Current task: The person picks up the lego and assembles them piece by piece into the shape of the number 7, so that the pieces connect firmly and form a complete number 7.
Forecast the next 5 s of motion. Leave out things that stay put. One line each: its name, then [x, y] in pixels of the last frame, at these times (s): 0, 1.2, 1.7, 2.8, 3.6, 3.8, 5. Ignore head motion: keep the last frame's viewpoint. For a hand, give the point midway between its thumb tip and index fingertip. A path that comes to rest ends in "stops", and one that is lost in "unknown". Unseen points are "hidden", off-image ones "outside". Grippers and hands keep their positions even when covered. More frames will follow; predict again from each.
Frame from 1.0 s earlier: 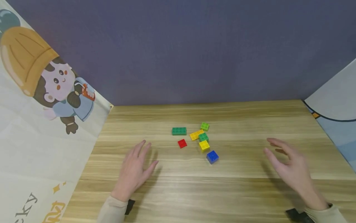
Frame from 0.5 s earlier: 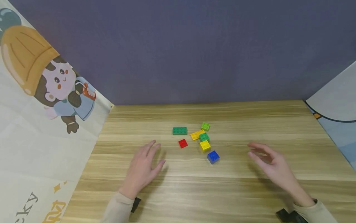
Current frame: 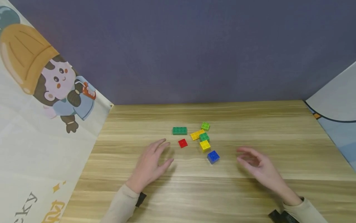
left hand: [173, 153] [190, 155] [195, 152] [204, 148] [206, 146] [206, 146] [207, 149]
right hand: [240, 156] [228, 159] [226, 155] [218, 157] [218, 155] [218, 155] [223, 153]

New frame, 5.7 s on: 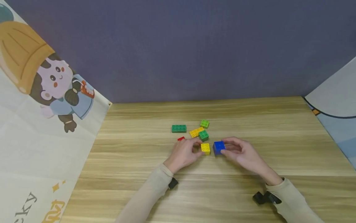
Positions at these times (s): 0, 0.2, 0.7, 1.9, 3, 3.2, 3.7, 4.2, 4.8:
yellow square brick: [205, 149] [206, 149] [206, 150] [206, 154] stops
blue square brick: [219, 148] [218, 147] [216, 146] [210, 148] stops
right hand: [224, 147] [223, 146] [220, 145] [213, 149] stops

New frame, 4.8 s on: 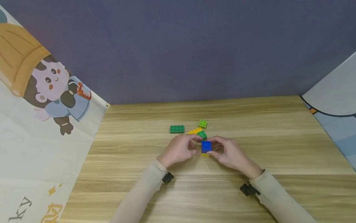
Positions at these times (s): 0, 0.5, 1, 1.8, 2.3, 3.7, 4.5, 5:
left hand: [202, 147] [202, 139] [203, 137] [203, 137] [203, 136] [200, 136] [200, 138] [205, 139]

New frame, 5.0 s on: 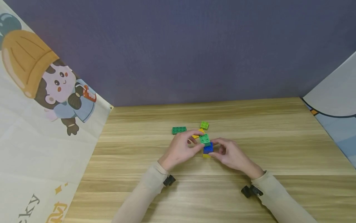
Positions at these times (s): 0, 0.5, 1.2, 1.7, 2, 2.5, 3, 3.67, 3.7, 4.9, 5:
left hand: [206, 141] [208, 145] [209, 140] [211, 139] [212, 142] [211, 146] [211, 143] [210, 143] [210, 143] [200, 132] [200, 133]

